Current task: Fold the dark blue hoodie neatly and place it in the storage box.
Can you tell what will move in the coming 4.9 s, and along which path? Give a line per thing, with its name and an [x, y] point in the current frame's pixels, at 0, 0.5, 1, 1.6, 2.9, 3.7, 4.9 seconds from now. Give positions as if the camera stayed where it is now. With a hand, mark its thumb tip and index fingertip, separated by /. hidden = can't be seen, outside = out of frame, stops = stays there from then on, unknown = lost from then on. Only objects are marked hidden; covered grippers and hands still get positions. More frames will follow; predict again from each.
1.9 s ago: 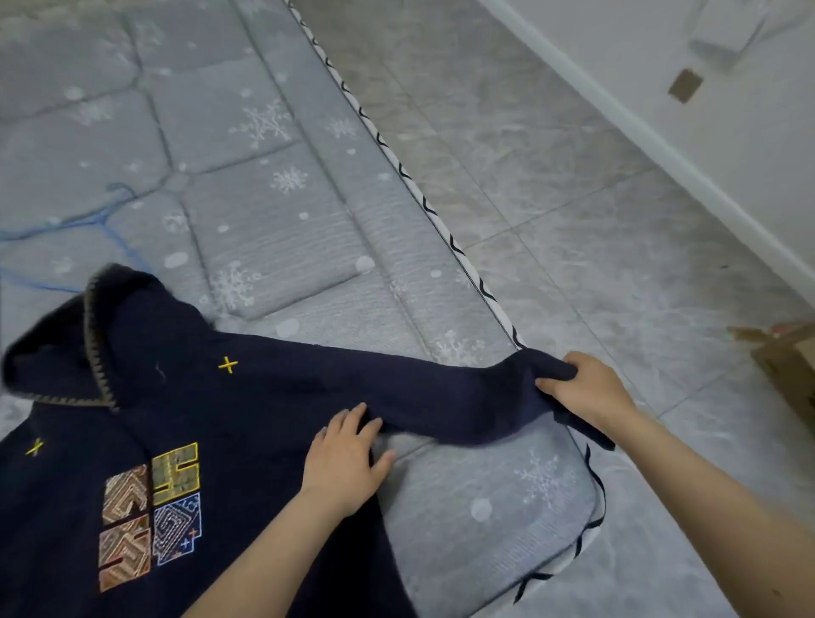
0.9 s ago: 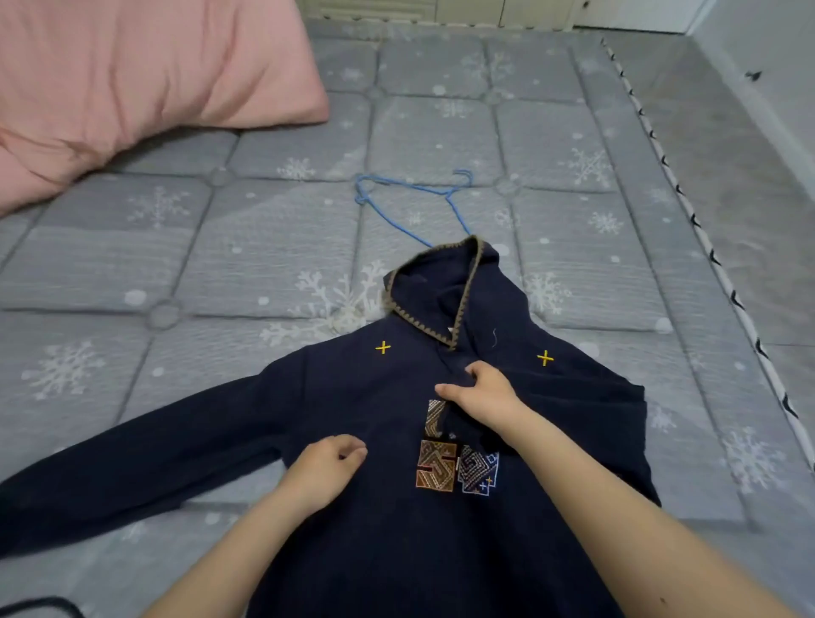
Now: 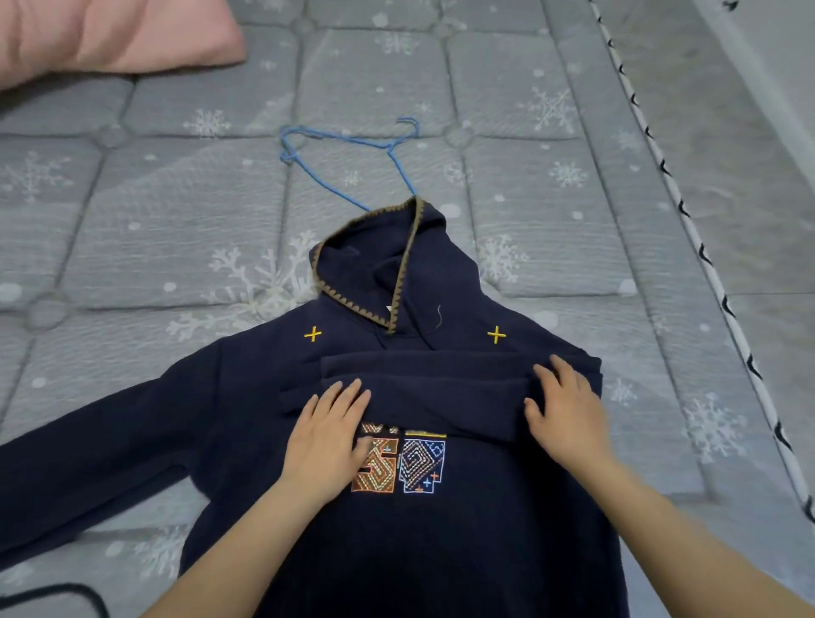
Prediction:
dark blue hoodie: [401, 440] [422, 431] [420, 430] [421, 420] [403, 432] [359, 445] [233, 481]
left hand: [374, 428]/[367, 379] [382, 418]/[357, 427] [381, 370]/[375, 369] [409, 355]/[405, 347] [416, 449]/[426, 419] [188, 427]/[168, 414] outside
right hand: [528, 396]/[540, 362] [558, 410]/[567, 428] [575, 376]/[576, 369] [560, 345]/[560, 348] [470, 366]/[472, 361] [314, 429]/[304, 386] [207, 471]/[218, 430]

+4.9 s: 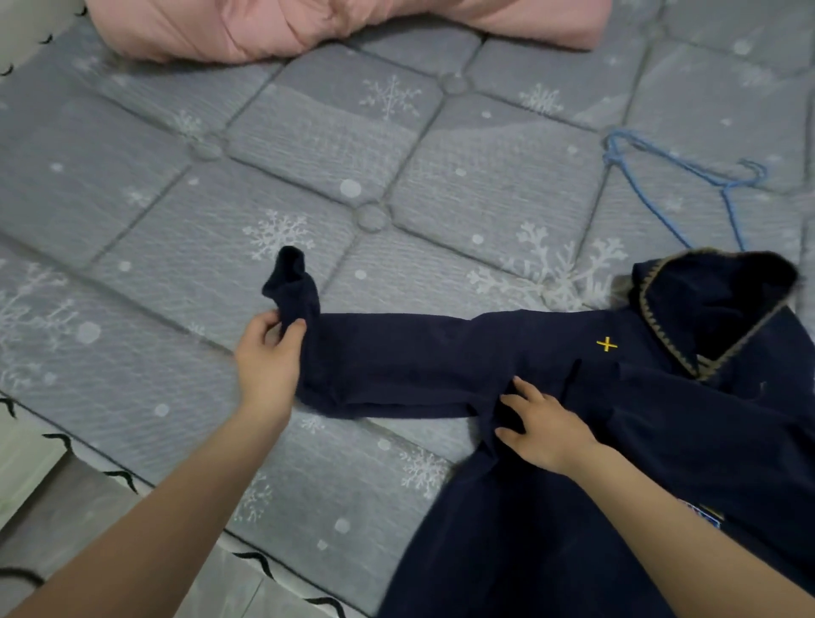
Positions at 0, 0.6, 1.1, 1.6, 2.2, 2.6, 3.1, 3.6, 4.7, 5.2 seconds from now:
dark blue hoodie: [599, 465] [782, 515] [749, 511] [717, 491] [717, 500] [737, 484] [709, 426] [724, 397] [747, 401] [755, 400]
left hand: [298, 319]/[291, 312] [746, 427]/[776, 420] outside/[808, 467] [728, 486]/[711, 430] [673, 461]/[650, 406] [675, 362]/[657, 343] [685, 277]/[644, 268] [685, 225]/[684, 225] [728, 257]/[725, 241] [724, 214]/[706, 200]
right hand: [495, 424]/[498, 389] [809, 356]/[734, 365] outside outside outside/[813, 483] outside [778, 311]/[776, 297] [782, 297]/[775, 293] outside outside

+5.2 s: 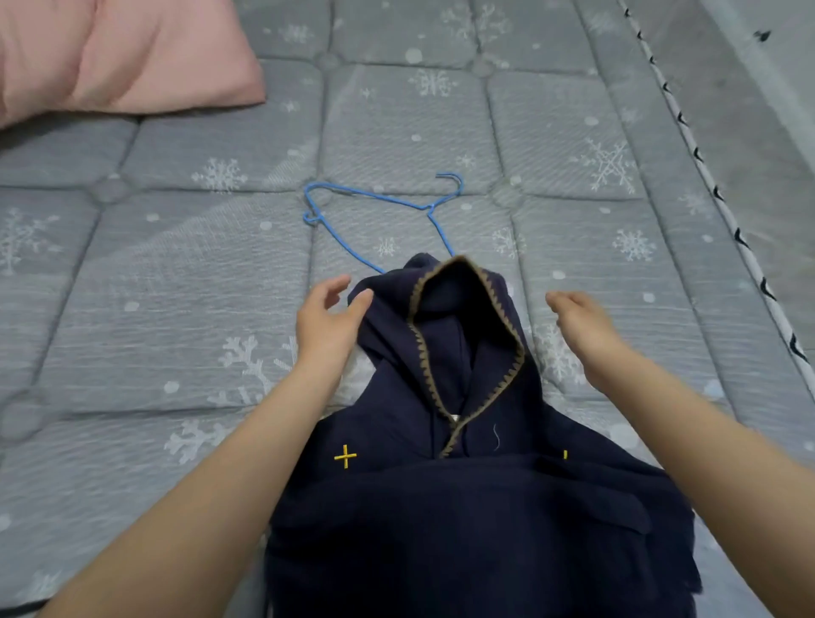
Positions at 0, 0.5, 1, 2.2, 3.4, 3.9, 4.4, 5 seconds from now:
dark blue hoodie: [465, 491] [464, 493] [472, 504] outside outside outside outside outside
left hand: [371, 289]/[354, 277] [367, 313]/[350, 306] [375, 341]/[354, 293] outside outside outside/[418, 606] outside outside
right hand: [547, 292]/[539, 296] [491, 310]/[501, 270] [496, 315]/[485, 306] outside outside outside/[461, 614] outside outside

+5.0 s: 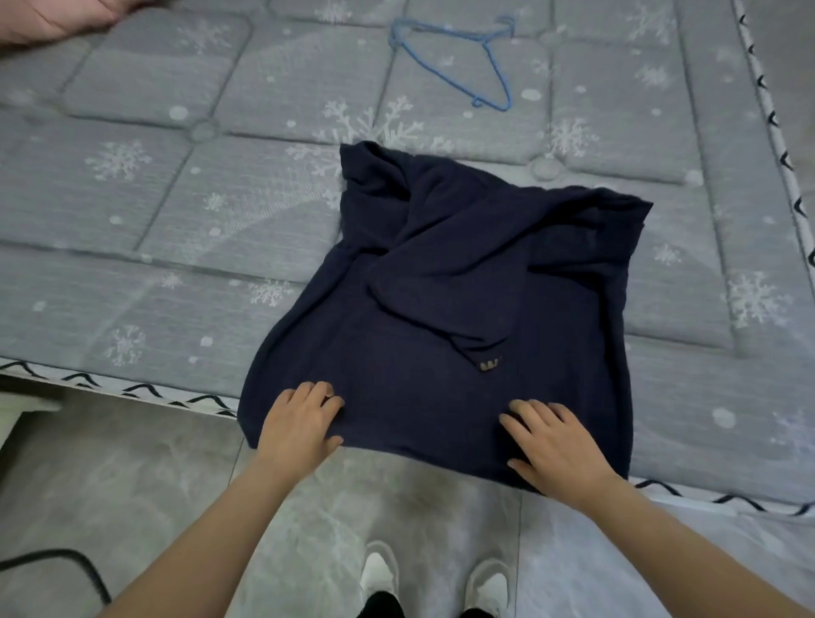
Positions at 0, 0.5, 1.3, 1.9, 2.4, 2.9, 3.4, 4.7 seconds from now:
dark blue hoodie: [458, 319] [453, 328] [447, 321] [462, 268] [490, 227] [483, 216] [482, 225] [485, 235]
left hand: [331, 460]/[331, 419] [289, 441]/[325, 399] [264, 400]/[284, 373] [290, 318]/[292, 288] [316, 159]/[330, 160] [349, 110]/[339, 89] [477, 224]/[474, 185] [478, 250]/[471, 208]
right hand: [521, 487]/[515, 434] [543, 519]/[526, 450] [583, 453]/[572, 427] [575, 377]/[603, 330] [633, 227]/[627, 216] [647, 183]/[663, 171] [540, 202]/[555, 178] [488, 301]/[505, 272]

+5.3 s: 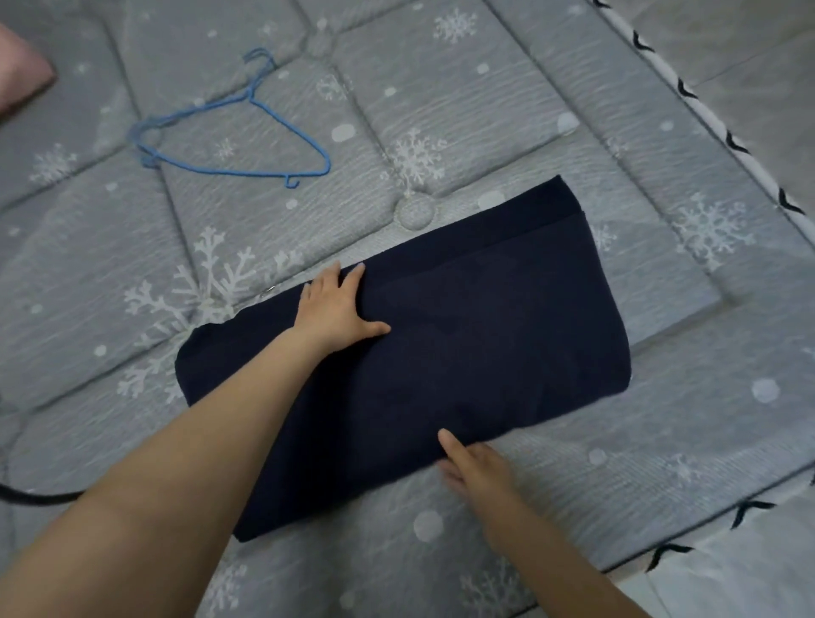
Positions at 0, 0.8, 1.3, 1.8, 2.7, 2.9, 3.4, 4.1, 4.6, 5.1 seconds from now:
dark blue hoodie: [414, 357] [400, 356] [350, 136] [356, 253] [383, 308] [372, 286] [372, 281] [371, 278] [363, 275] [367, 283]
left hand: [389, 325]/[360, 259] [371, 313]/[363, 293] outside/[211, 65] [297, 323]/[293, 321] [333, 282]/[326, 301] [315, 266]/[308, 265] [298, 249]/[296, 259] [284, 245]/[287, 260] [295, 224]/[245, 192] [354, 259]/[331, 225]
right hand: [435, 433]/[435, 456] [434, 415]/[446, 391] [461, 49]/[491, 2] [459, 279]/[464, 299] [434, 246]/[441, 251] [422, 207]/[428, 212] [410, 190]/[432, 197] [430, 265]/[431, 275] [445, 239]/[484, 225] [386, 270]/[398, 229]

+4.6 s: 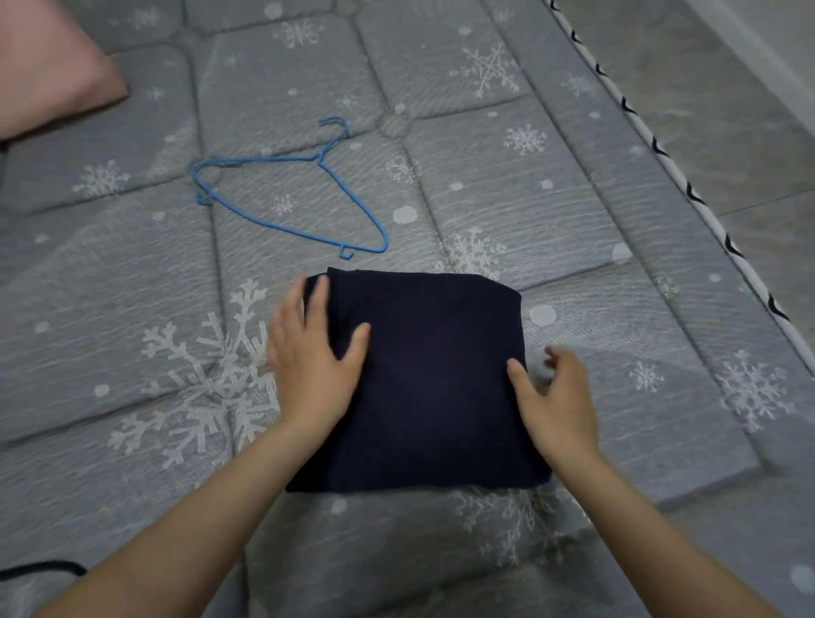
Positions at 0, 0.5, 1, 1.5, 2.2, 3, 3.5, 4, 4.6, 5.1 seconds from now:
left hand: [361, 319]/[316, 277] [403, 353]/[382, 310] [398, 349]/[375, 308] [364, 345]/[342, 368] unknown
right hand: [508, 361]/[543, 349] [437, 376]/[449, 328] [451, 367]/[470, 334] [470, 342]/[486, 366] unknown

